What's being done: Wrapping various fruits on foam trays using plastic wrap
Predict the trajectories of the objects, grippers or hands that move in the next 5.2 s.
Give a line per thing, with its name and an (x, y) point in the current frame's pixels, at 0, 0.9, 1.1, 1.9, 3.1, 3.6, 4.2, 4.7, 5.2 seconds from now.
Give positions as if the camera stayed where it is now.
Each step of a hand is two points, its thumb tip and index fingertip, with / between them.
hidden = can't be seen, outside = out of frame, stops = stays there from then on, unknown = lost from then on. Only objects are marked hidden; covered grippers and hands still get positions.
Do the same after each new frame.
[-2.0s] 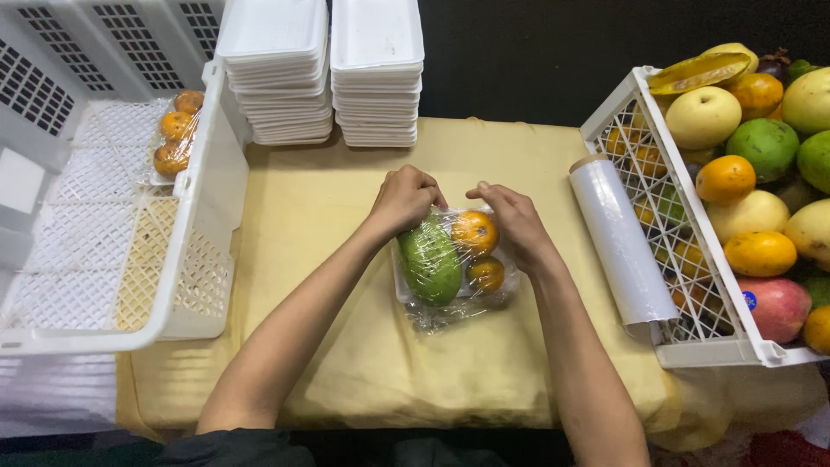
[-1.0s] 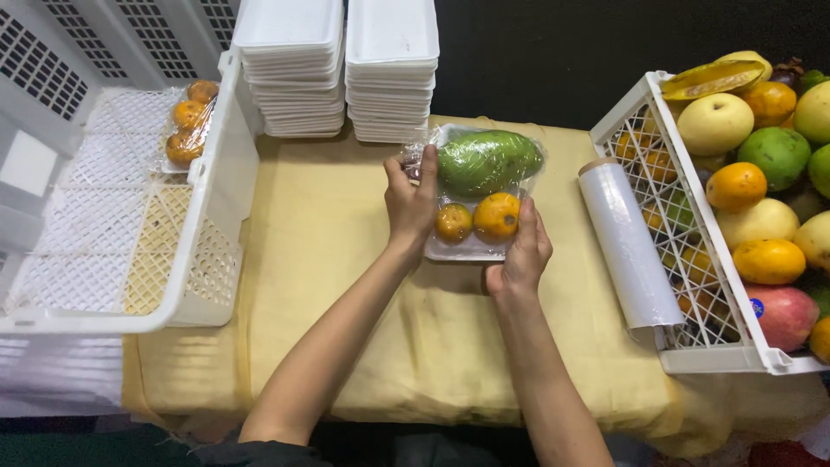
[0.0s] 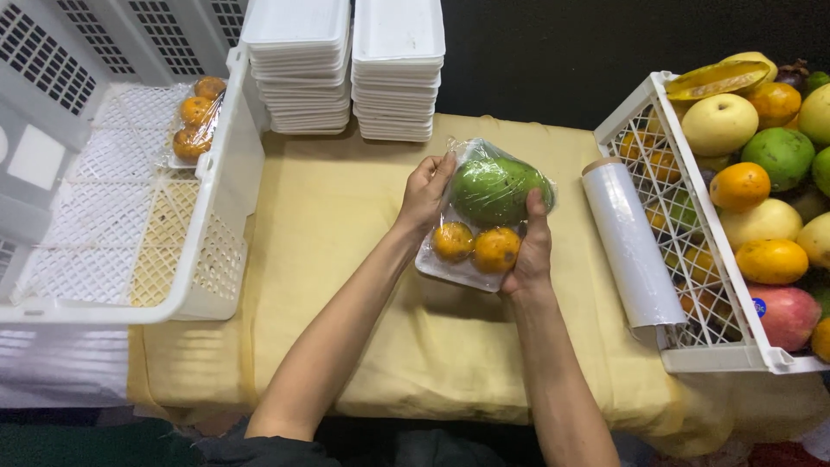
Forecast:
wrapped tray of green mango and two oranges: (484, 215) (484, 219) (476, 217) (454, 198) (354, 177) (91, 49) (21, 16) (67, 72) (109, 98)
left hand: (450, 154)/(454, 166) (454, 182)/(462, 149) (449, 178)/(471, 178) (399, 150)/(438, 148) (341, 208)/(303, 156) outside/(14, 20) outside/(8, 55) (46, 63)/(35, 99) (98, 94)/(93, 128)
right hand: (534, 179)/(500, 175) (528, 182)/(518, 184) (518, 181)/(497, 186) (514, 211)/(475, 198) (416, 222)/(422, 151) (395, 151)/(407, 96) (422, 147)/(433, 119) (426, 146)/(440, 116) (424, 153)/(436, 124)

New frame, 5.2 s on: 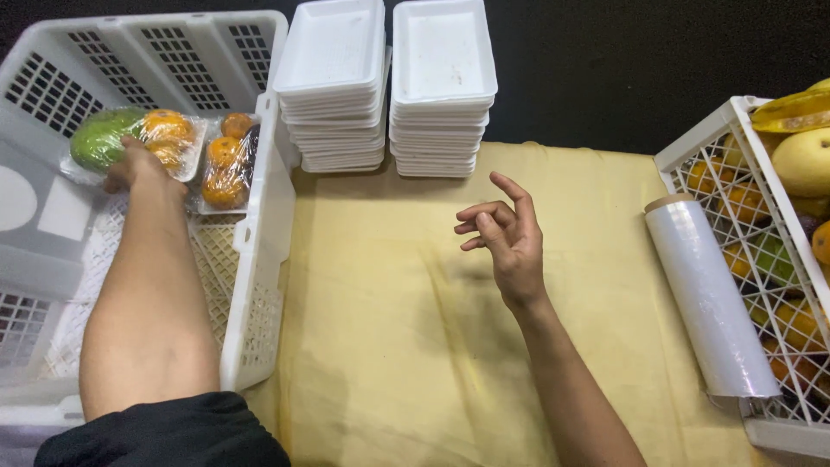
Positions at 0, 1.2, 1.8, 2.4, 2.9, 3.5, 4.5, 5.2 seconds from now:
wrapped tray of green mango and two oranges: (137, 143) (148, 138) (144, 142) (149, 148) (149, 145) (155, 143) (205, 204) (205, 204)
white foam tray: (331, 45) (331, 45) (331, 45) (331, 45) (331, 45) (331, 45) (346, 40) (431, 60)
left hand: (126, 140)/(122, 174) (180, 146)/(136, 155) (185, 153)/(133, 171) (161, 163)/(169, 178) (137, 187)/(132, 182) (199, 155)/(104, 137) (339, 100)/(342, 95) (434, 119)/(434, 123)
right hand: (482, 217)/(491, 178) (469, 224)/(475, 189) (476, 224)/(480, 190) (473, 225)/(473, 198) (479, 224)/(477, 199) (475, 225)/(471, 205) (490, 222)/(486, 201) (537, 249)/(544, 177)

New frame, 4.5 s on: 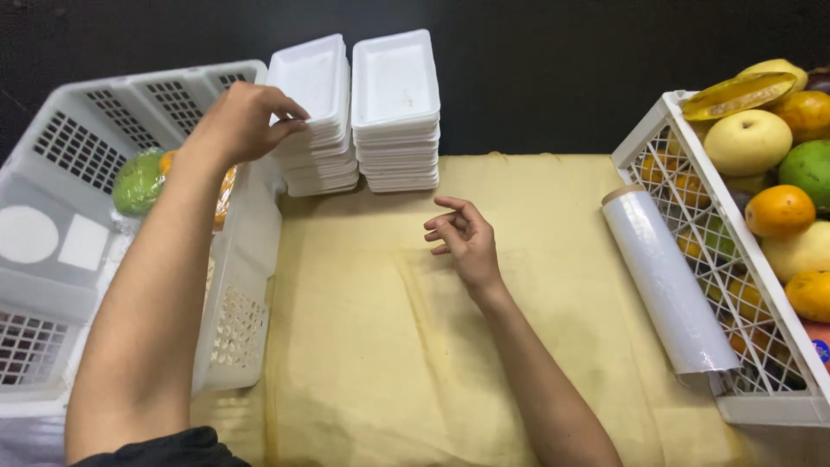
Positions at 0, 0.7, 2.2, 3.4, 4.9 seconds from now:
white foam tray: (309, 78) (366, 87) (461, 289) (458, 303) (455, 304)
left hand: (301, 126)/(305, 122) (350, 127)/(352, 131) (404, 288)/(405, 248) (411, 288)/(410, 253) (407, 290)/(407, 258)
right hand: (439, 220)/(436, 203) (449, 228)/(456, 170) (511, 269)/(511, 237) outside outside

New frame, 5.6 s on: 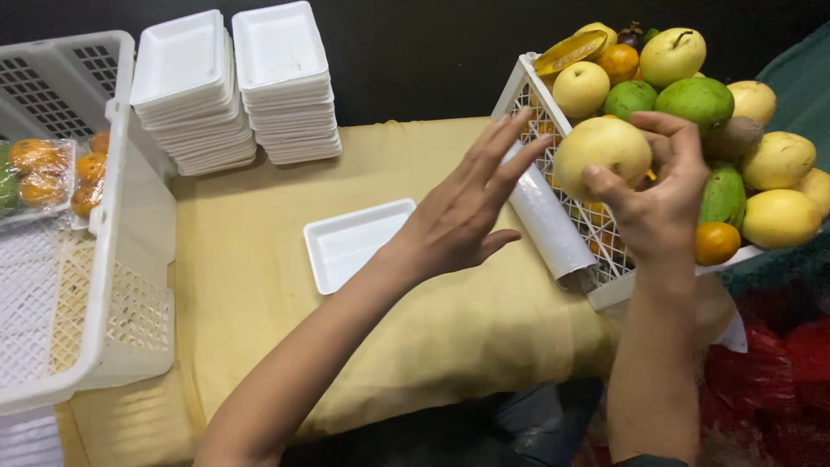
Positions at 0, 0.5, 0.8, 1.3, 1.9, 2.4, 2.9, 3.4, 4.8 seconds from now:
pale yellow pear: (602, 158) (436, 170) (360, 204) (336, 232) (341, 233) (346, 235) (348, 236) (349, 234) (356, 224)
yellow pear with long stem: (672, 57) (672, 57) (672, 57) (672, 57) (672, 57) (672, 57) (672, 57) (672, 57) (696, 20)
left hand: (521, 242)/(544, 142) (456, 212)/(419, 124) (375, 223)/(349, 173) (351, 267)/(323, 204) (353, 265)/(329, 210) (361, 269)/(331, 211) (361, 268)/(336, 210) (357, 270)/(338, 209) (516, 196)/(506, 124)
right hand: (592, 168)/(638, 118) (430, 229)/(456, 126) (371, 229)/(369, 170) (349, 260)/(336, 199) (365, 256)/(341, 201) (383, 245)/(358, 194) (622, 71)/(656, 12) (666, 66)/outside (679, 43)/(718, 19)

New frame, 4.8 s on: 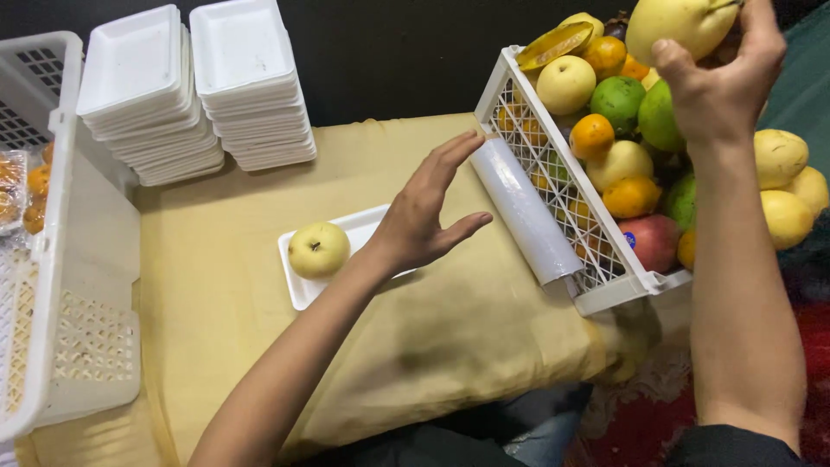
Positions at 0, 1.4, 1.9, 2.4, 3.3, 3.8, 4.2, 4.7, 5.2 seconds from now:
pale yellow pear: (318, 250) (305, 255) (302, 256) (303, 255) (280, 269) stops
yellow pear with long stem: (680, 23) (361, 226) (363, 234) (365, 238) (359, 246) stops
roll of plastic wrap: (524, 210) (524, 210) (524, 210) (524, 210) (497, 216) (472, 185) (423, 193) (415, 193) (403, 193)
left hand: (491, 215)/(478, 140) (325, 293)/(308, 215) (317, 290)/(308, 226) (319, 293)/(307, 224) (330, 270)/(305, 198) (344, 217)/(339, 193) (379, 200)/(375, 189) (371, 196)/(373, 197) (342, 208)/(348, 211)
right hand: (662, 47)/(703, 22) (357, 252)/(376, 195) (361, 259)/(377, 207) (368, 263)/(379, 210) (505, 217)/(511, 189) (489, 203)/(493, 162) (434, 232)/(449, 173) (416, 240)/(444, 176) (400, 247)/(434, 180)

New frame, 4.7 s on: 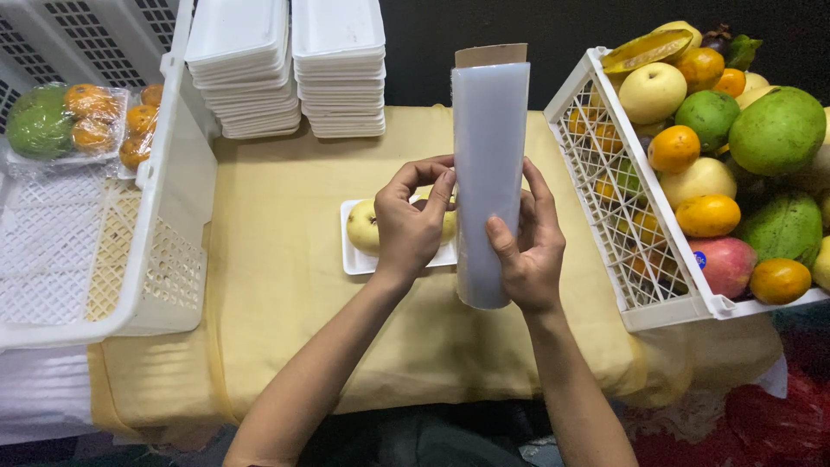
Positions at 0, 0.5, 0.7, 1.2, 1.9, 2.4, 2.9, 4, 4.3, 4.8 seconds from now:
roll of plastic wrap: (489, 176) (477, 175) (474, 175) (480, 174) (491, 177) (503, 166) (500, 165) (500, 187) (503, 185) (515, 191)
left hand: (454, 171)/(453, 173) (424, 179)/(428, 183) (422, 179)/(426, 183) (448, 184)/(446, 179) (448, 202)/(441, 211) (454, 256)/(450, 249) (451, 254)/(443, 251) (375, 194)/(376, 200) (373, 199)/(373, 176) (363, 200)/(365, 156)
right hand: (492, 220)/(528, 161) (474, 224)/(518, 164) (473, 223)/(516, 166) (473, 220)/(522, 163) (459, 220)/(508, 153) (483, 200)/(509, 151) (492, 188)/(524, 130) (482, 216)/(500, 173) (487, 208)/(503, 152) (507, 210)/(515, 159)

